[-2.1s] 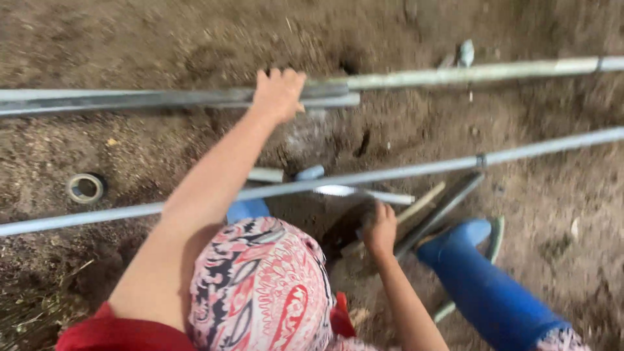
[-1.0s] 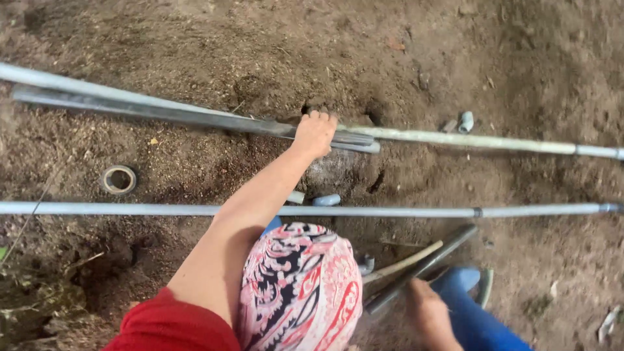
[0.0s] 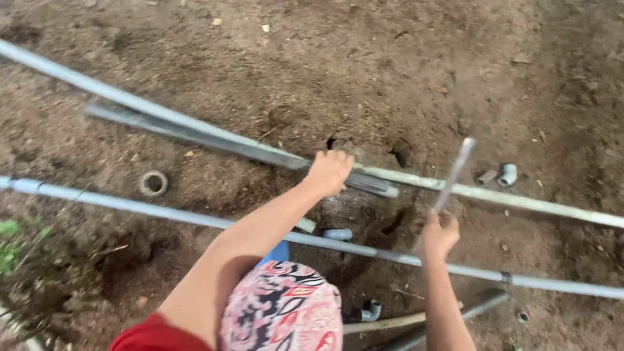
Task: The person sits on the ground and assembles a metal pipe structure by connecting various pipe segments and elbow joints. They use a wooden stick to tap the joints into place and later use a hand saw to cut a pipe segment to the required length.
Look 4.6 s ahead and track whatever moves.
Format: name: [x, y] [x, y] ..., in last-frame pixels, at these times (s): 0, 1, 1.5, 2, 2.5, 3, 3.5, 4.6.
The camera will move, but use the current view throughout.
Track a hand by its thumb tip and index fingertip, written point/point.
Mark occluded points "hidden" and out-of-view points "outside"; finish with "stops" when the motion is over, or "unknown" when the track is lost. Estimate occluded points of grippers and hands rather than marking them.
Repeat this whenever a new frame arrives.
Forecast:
dark gray pipe: [239, 148] [247, 166] [244, 173] [262, 184] [253, 151] [252, 153] [245, 127] [248, 152]
light blue-gray PVC pipe with socket end: [180, 119] [227, 140] [203, 148] [200, 165] [191, 155] [185, 152] [194, 117] [198, 154]
hand saw blade: [449, 187] [476, 160] [399, 154] [405, 189] [395, 179] [389, 173] [378, 150] [386, 176]
left hand: [342, 186]/[347, 159] [346, 192]/[351, 160] [343, 191]/[351, 160] [303, 195]/[325, 171] [295, 173]/[315, 166] [290, 170]/[317, 163] [286, 160]/[317, 151] [318, 178]/[332, 148]
right hand: [430, 210]/[440, 211] [444, 173]/[467, 176] [388, 195]/[410, 177] [400, 204]/[404, 179] [385, 192]/[397, 171] [386, 192]/[395, 171] [385, 192]/[398, 169] [378, 185]/[388, 167]

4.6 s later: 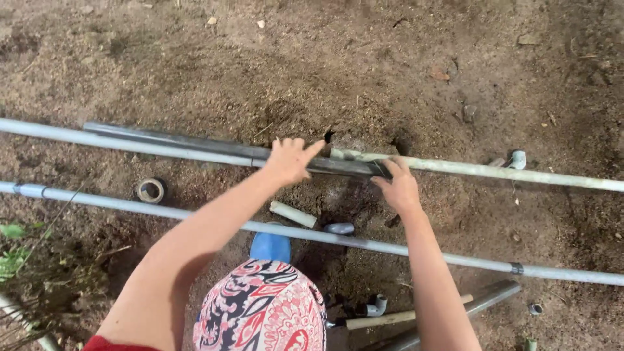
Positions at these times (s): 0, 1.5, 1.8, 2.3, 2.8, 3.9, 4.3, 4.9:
hand saw blade: [380, 170] [370, 201] [369, 200] [373, 163] [371, 187] [375, 163] [373, 185] [376, 165]
left hand: [311, 173]/[324, 142] [348, 166]/[349, 155] [348, 166]/[351, 156] [346, 163]/[354, 153] [351, 167]/[354, 151] stops
right hand: [372, 179]/[383, 160] [357, 263]/[374, 231] [358, 267]/[374, 231] [363, 212]/[372, 185] [357, 242]/[369, 214] [365, 210]/[374, 181] [360, 242]/[371, 213] [366, 212]/[374, 186]

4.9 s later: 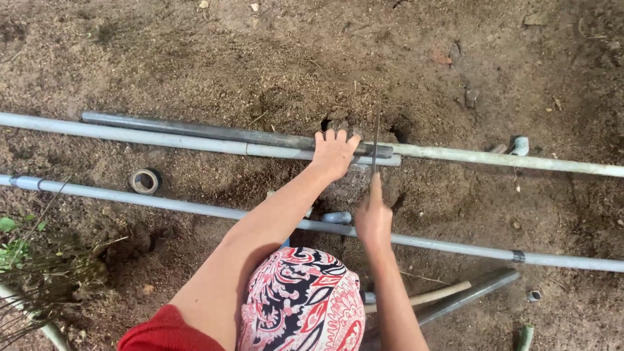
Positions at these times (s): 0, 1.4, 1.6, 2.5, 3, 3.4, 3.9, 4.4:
hand saw blade: [375, 151] [376, 145] [374, 162] [373, 192] [372, 192] [367, 190] [363, 170] [364, 176]
right hand: [365, 200]/[374, 173] [369, 191]/[376, 166] [360, 216]/[371, 190] [362, 253]/[378, 222] [359, 257]/[375, 223] [358, 258]/[370, 222] [353, 222]/[362, 195] [352, 232]/[363, 207]

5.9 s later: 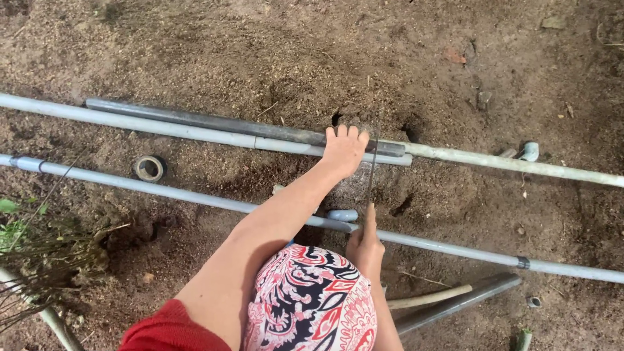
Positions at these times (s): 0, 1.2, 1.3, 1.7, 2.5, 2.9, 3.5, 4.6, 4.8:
hand saw blade: [372, 174] [382, 165] [384, 157] [381, 170] [384, 152] [382, 168] [381, 169] [381, 170] [384, 155]
right hand: [357, 229]/[368, 203] [369, 218]/[380, 191] [370, 211]/[381, 184] [368, 223]/[378, 198] [372, 203]/[381, 175] [368, 221]/[379, 195] [368, 224]/[378, 196] [370, 225]/[381, 198] [372, 206]/[382, 179]

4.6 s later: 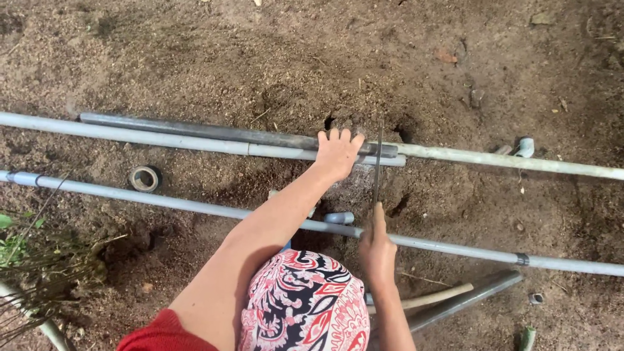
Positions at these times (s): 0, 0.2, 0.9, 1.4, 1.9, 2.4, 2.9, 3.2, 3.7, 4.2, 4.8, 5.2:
hand saw blade: [377, 173] [381, 158] [379, 153] [380, 149] [382, 153] [382, 160] [381, 170] [383, 153] [383, 149] [380, 151] [381, 153] [380, 176]
left hand: [350, 154]/[358, 140] [349, 153]/[359, 141] [347, 154]/[357, 141] [346, 163]/[355, 140] [347, 165]/[358, 141] [347, 166]/[358, 141] [348, 167]/[358, 142] [349, 167]/[358, 143] [348, 165]/[359, 140] [345, 165]/[357, 139] [344, 158]/[358, 141] [346, 164]/[358, 142]
right hand: [367, 228]/[378, 201] [369, 209]/[379, 182] [370, 206]/[378, 178] [372, 201]/[381, 174] [372, 206]/[380, 178] [371, 210]/[379, 183] [371, 221]/[380, 196] [374, 206]/[382, 180] [376, 200]/[384, 176] [372, 205]/[380, 179] [369, 203]/[377, 177] [368, 232]/[376, 205]

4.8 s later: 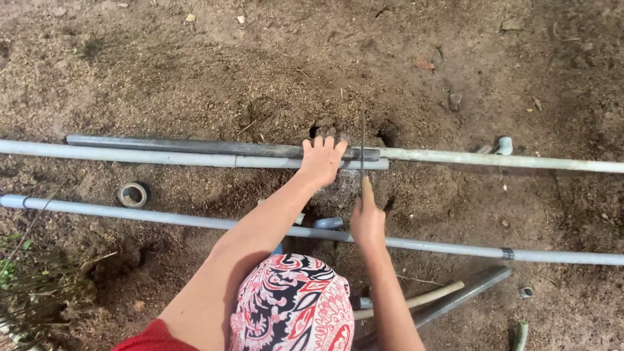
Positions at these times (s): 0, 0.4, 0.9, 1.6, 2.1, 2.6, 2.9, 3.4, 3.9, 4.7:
hand saw blade: [363, 154] [364, 177] [364, 180] [365, 164] [365, 170] [364, 176] [365, 158] [363, 153] [365, 157] [365, 168]
right hand: [356, 204]/[361, 177] [356, 232]/[363, 205] [360, 233]/[367, 205] [357, 215]/[364, 188] [358, 226]/[365, 197] [357, 231]/[364, 203] [358, 209]/[365, 183] [361, 201]/[368, 177] [359, 207]/[366, 182] [359, 222]/[365, 195]

